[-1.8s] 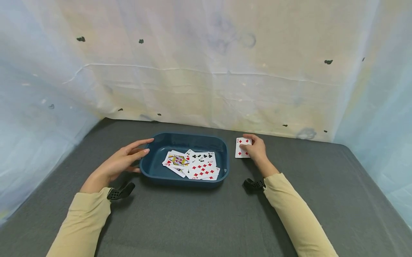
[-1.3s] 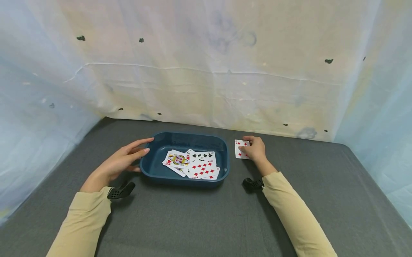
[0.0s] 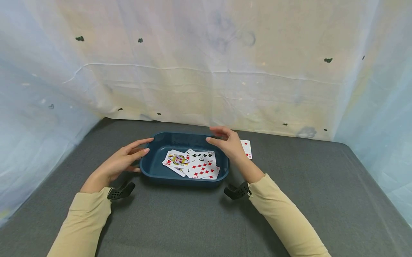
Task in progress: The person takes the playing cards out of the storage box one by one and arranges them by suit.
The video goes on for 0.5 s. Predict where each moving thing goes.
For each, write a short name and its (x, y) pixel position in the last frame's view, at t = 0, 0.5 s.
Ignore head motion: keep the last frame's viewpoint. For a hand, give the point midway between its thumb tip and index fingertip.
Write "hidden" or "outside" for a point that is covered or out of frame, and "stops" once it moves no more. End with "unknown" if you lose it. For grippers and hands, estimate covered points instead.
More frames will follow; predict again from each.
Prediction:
right hand: (206, 134) (190, 151)

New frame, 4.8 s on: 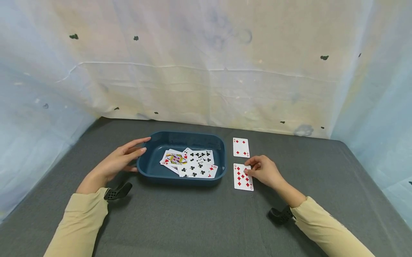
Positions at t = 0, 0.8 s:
right hand: (244, 169) (214, 145)

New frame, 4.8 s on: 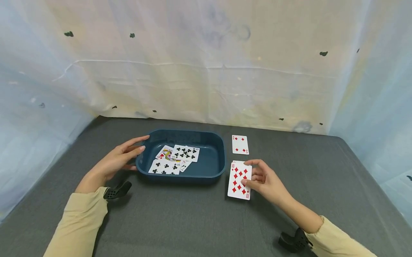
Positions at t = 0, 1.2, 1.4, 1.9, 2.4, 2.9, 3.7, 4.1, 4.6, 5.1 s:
ten of diamonds card: (239, 180) (245, 210) stops
nine of clubs card: (185, 153) (185, 153) (185, 153) (185, 153) (185, 153) (185, 153) (185, 153) (185, 152) (185, 146) (199, 134)
right hand: (241, 175) (245, 202) (245, 203) (238, 182) (212, 154) (188, 147) (188, 154) (188, 151) (189, 142) (203, 131)

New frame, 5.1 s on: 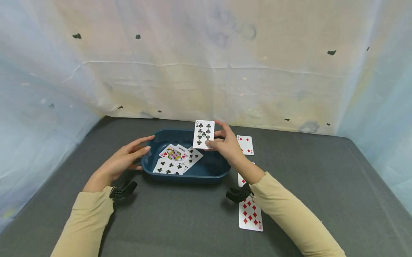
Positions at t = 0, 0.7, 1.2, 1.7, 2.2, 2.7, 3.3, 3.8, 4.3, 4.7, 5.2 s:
nine of clubs card: (203, 134) (235, 133) (254, 138) (265, 144) (268, 146) stops
right hand: (208, 131) (237, 130) (256, 136) (267, 142) (269, 145) (267, 148) (250, 136) (221, 131) (193, 137) (172, 150) (165, 161)

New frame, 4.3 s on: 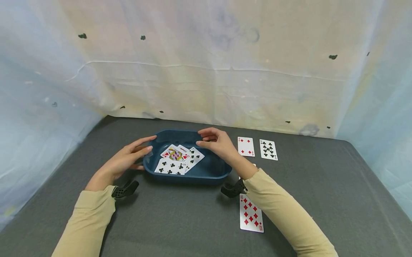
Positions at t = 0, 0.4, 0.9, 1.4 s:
right hand: (195, 138) (174, 150) (167, 161) (171, 166)

